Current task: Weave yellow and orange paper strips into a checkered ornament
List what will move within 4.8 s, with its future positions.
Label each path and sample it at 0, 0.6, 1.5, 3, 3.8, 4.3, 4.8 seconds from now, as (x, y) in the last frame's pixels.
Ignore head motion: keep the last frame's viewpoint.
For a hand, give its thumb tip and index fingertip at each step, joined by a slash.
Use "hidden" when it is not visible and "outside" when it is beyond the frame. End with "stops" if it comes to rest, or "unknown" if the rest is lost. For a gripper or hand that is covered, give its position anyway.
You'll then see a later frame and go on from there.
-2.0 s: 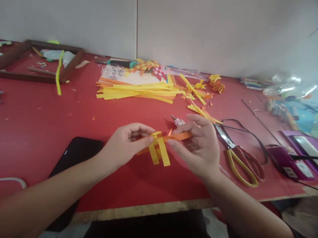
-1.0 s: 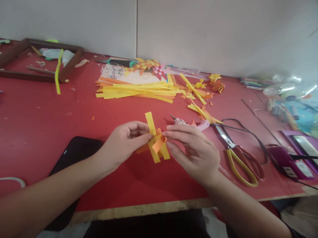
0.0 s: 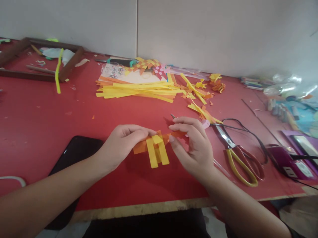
left hand: (152, 132)/(156, 135) (156, 134)/(154, 132) (158, 143)/(160, 141) (155, 133)/(155, 134) (158, 138)/(158, 130) (157, 140)/(163, 138) (156, 137)/(161, 136)
right hand: (174, 135)/(170, 130) (167, 144)/(160, 140) (166, 137)/(167, 139) (159, 149)/(157, 150) (164, 144)/(157, 145) (162, 144)/(161, 147) (166, 144)/(159, 146)

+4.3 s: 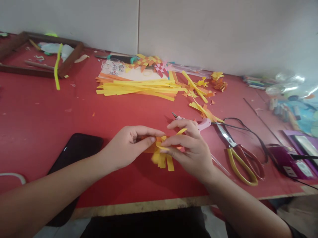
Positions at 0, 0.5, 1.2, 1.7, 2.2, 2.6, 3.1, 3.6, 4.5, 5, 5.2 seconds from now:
yellow and orange woven paper ornament: (161, 145) (159, 143) (161, 142) (163, 142) (161, 143) (161, 140) (162, 140) (162, 138) (167, 141) (162, 135) (162, 133)
left hand: (158, 139)/(164, 136) (157, 136)/(162, 134) (159, 135)/(163, 131) (164, 143)/(164, 132) (159, 138)/(164, 134) (158, 131)/(159, 127) (161, 138)/(159, 127) (163, 137)/(159, 131) (161, 145)/(159, 141) (160, 136)/(153, 130) (159, 136)/(152, 127)
right hand: (163, 143)/(162, 145) (167, 142)/(160, 144) (166, 142)/(158, 146) (168, 140)/(163, 142) (166, 140)/(164, 140) (167, 138)/(166, 137) (174, 141)/(165, 141) (166, 140)/(162, 141) (171, 142)/(166, 145) (165, 139)/(167, 138) (164, 139)/(168, 138)

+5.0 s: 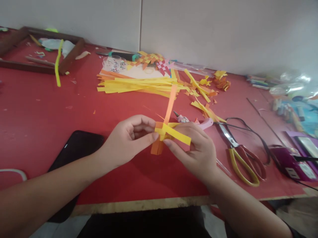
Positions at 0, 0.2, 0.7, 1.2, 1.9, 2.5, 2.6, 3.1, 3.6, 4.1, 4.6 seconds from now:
yellow and orange woven paper ornament: (164, 134) (163, 132) (160, 131) (156, 132) (159, 132) (157, 130) (158, 129) (161, 135) (160, 133) (159, 132) (159, 140)
left hand: (161, 135)/(155, 129) (161, 134)/(153, 126) (163, 143)/(156, 131) (163, 143)/(161, 141) (165, 136)/(160, 139) (165, 138)/(159, 138) (164, 139)/(158, 135) (161, 142)/(160, 144) (159, 134)/(155, 134) (158, 126)/(157, 127) (159, 131)/(158, 136)
right hand: (167, 138)/(168, 137) (165, 138)/(169, 136) (174, 134)/(168, 131) (172, 135)/(165, 134) (168, 139)/(161, 142) (173, 143)/(159, 140) (174, 141)/(160, 140) (169, 134)/(168, 133) (177, 135)/(167, 135) (178, 140)/(166, 140) (170, 134)/(165, 133)

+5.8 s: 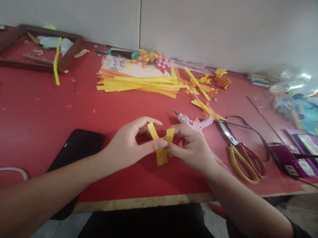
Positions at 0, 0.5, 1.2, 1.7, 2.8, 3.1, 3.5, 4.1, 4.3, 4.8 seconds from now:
yellow and orange woven paper ornament: (161, 143) (162, 140) (158, 145) (158, 137) (162, 141) (161, 141) (161, 144) (165, 137) (163, 137) (162, 136)
left hand: (166, 144)/(160, 128) (164, 139)/(158, 125) (165, 142)/(156, 144) (160, 132)/(154, 132) (164, 136)/(158, 134) (166, 140)/(159, 134) (165, 140)/(161, 128) (163, 131)/(155, 113) (165, 137)/(150, 111) (168, 143)/(155, 113)
right hand: (162, 141)/(166, 142) (166, 136)/(166, 132) (167, 139)/(169, 139) (167, 133)/(180, 115) (174, 136)/(165, 138) (172, 138)/(166, 139) (164, 140)/(163, 137) (169, 132)/(172, 137) stops

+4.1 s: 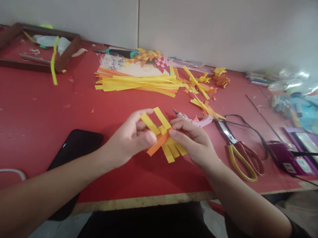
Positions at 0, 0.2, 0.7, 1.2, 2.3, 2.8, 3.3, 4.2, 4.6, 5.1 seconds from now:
yellow and orange woven paper ornament: (164, 136) (162, 136) (161, 135) (161, 138) (159, 140) stops
left hand: (162, 131)/(154, 113) (164, 136)/(149, 110) (167, 143)/(154, 113) (163, 134)/(156, 116) (164, 142)/(156, 116) (163, 142)/(156, 117) (163, 139)/(156, 116) (163, 140)/(156, 117) stops
right hand: (168, 131)/(171, 136) (167, 133)/(170, 135) (167, 131)/(169, 136) (165, 135)/(168, 138) (164, 139)/(170, 143) (167, 138)/(168, 141) (163, 141)/(167, 142) (164, 139)/(168, 140) (166, 138)/(166, 142) (166, 138)/(168, 133)

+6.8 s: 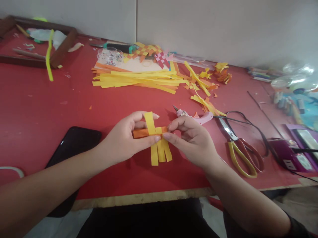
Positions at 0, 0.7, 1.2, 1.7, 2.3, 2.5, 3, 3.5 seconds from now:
yellow and orange woven paper ornament: (158, 136) (159, 132) (160, 148) (160, 131) (162, 129) (162, 129) (161, 133) (157, 136)
left hand: (162, 136)/(156, 119) (160, 133)/(154, 118) (162, 132)/(159, 131) (160, 131)/(155, 119) (160, 132)/(152, 116) (161, 132)/(152, 116) (161, 133)/(150, 117) (160, 139)/(153, 117)
right hand: (163, 134)/(171, 132) (169, 128)/(171, 125) (166, 137)/(167, 132) (194, 120)/(186, 111) (163, 131)/(169, 116) (163, 131)/(170, 116) (164, 134)/(174, 118) (168, 140)/(159, 137)

